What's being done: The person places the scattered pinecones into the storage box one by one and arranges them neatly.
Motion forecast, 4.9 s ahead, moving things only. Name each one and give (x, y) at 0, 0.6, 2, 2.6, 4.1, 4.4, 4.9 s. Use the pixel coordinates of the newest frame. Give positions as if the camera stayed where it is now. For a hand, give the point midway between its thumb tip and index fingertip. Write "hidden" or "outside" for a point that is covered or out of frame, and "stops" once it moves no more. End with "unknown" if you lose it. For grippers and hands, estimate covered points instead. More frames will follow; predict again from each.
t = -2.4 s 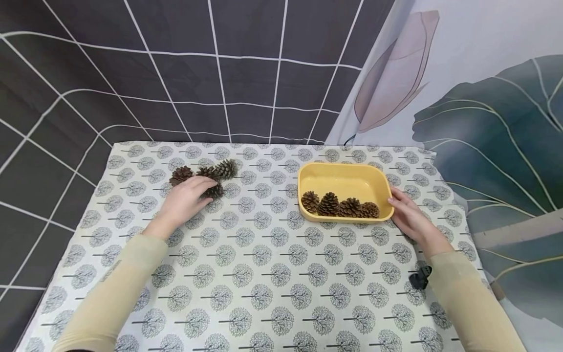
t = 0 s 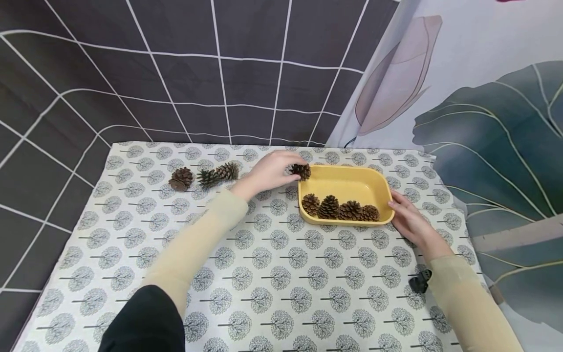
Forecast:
brown pinecone: (300, 171) (309, 177) (313, 187) stops
left hand: (307, 170) (320, 176) (323, 187) (309, 179) (198, 158) (189, 160) (184, 167)

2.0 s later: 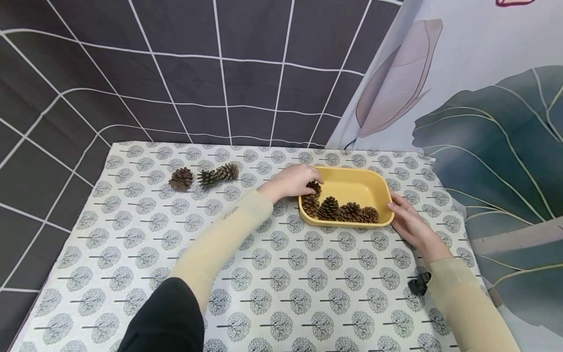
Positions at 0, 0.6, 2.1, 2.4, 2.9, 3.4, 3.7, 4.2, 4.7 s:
brown pinecone: (181, 179) (181, 179) (181, 179) (181, 179) (178, 180) (178, 179) (178, 180) (189, 168) (207, 160)
left hand: (323, 188) (309, 181) (199, 158) (189, 160) (184, 167) (183, 171) (183, 172) (193, 164) (212, 157)

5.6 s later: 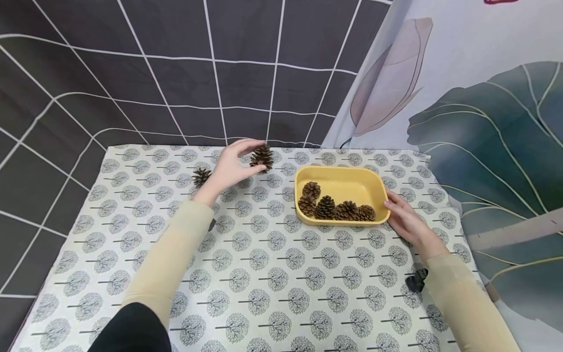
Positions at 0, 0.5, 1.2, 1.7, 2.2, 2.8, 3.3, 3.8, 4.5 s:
brown pinecone: (261, 158) (295, 161) (325, 172) (330, 178) (334, 179) (332, 184) (331, 183) (332, 184) (326, 187)
left hand: (268, 153) (301, 158) (335, 169) (341, 178) (344, 179) (343, 185) (343, 186) (342, 183) (334, 186)

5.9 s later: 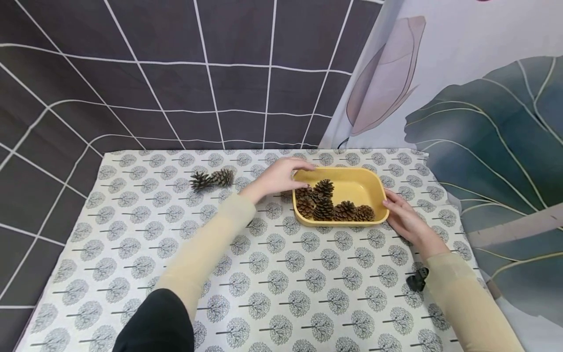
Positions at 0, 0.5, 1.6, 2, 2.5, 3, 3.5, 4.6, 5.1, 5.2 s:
brown pinecone: (201, 181) (201, 181) (204, 178) (208, 177) (210, 175) (212, 174) (225, 173) (283, 167) (317, 169) (324, 170)
left hand: (315, 176) (277, 172) (219, 172) (220, 175) (222, 176) (221, 174) (227, 170) (287, 164) (321, 167) (330, 168)

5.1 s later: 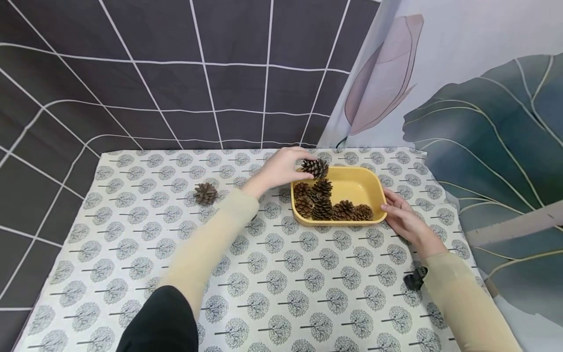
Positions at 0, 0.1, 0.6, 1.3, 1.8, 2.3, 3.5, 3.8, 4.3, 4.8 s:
brown pinecone: (315, 168) (322, 169) (343, 175) (344, 186) (340, 189) stops
left hand: (319, 167) (328, 167) (349, 175) (351, 187) (350, 189) (350, 191) (320, 176) (299, 171) (258, 177) (221, 181)

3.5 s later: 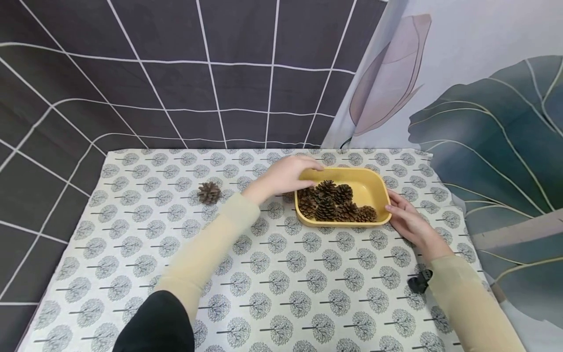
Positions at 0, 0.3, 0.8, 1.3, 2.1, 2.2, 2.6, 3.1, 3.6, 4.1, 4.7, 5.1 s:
brown pinecone: (208, 193) (208, 193) (208, 193) (208, 193) (208, 192) (208, 192) (208, 192) (220, 189) (252, 177) (287, 168) (327, 167) (351, 171)
left hand: (323, 177) (303, 171) (262, 177) (225, 181) (211, 189) (211, 189) (210, 188) (222, 185) (253, 174) (290, 164) (332, 162) (358, 166)

